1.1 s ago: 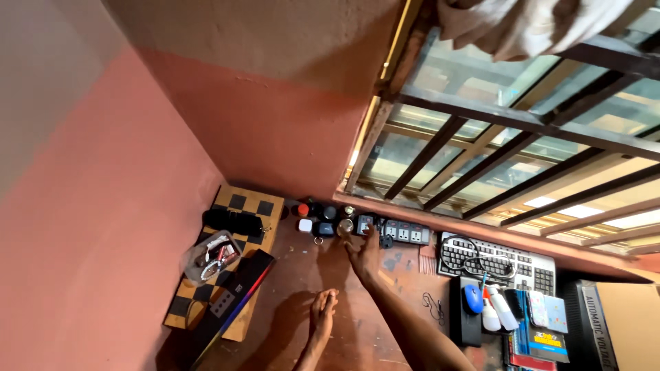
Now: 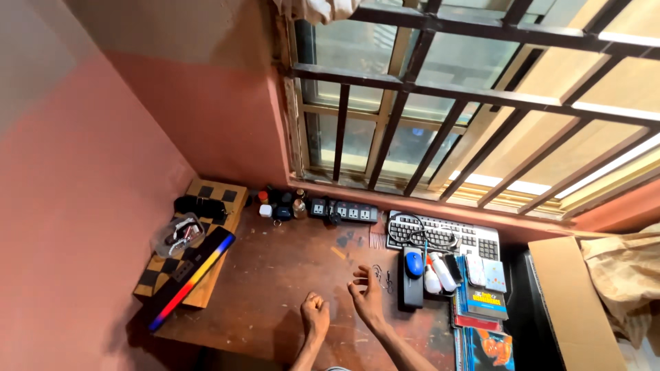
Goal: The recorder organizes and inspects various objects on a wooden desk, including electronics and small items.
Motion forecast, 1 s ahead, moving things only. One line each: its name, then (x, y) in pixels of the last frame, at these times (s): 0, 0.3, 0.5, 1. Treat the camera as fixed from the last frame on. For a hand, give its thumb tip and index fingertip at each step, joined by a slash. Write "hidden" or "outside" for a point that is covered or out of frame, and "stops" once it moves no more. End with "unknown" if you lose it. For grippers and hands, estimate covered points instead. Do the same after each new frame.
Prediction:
left hand: (325, 302)/(317, 308) (328, 311)/(322, 315) (335, 313)/(328, 316) (325, 315)/(317, 316)
right hand: (348, 284)/(358, 267) (352, 290)/(362, 275) (354, 294)/(364, 279) (343, 300)/(353, 285)

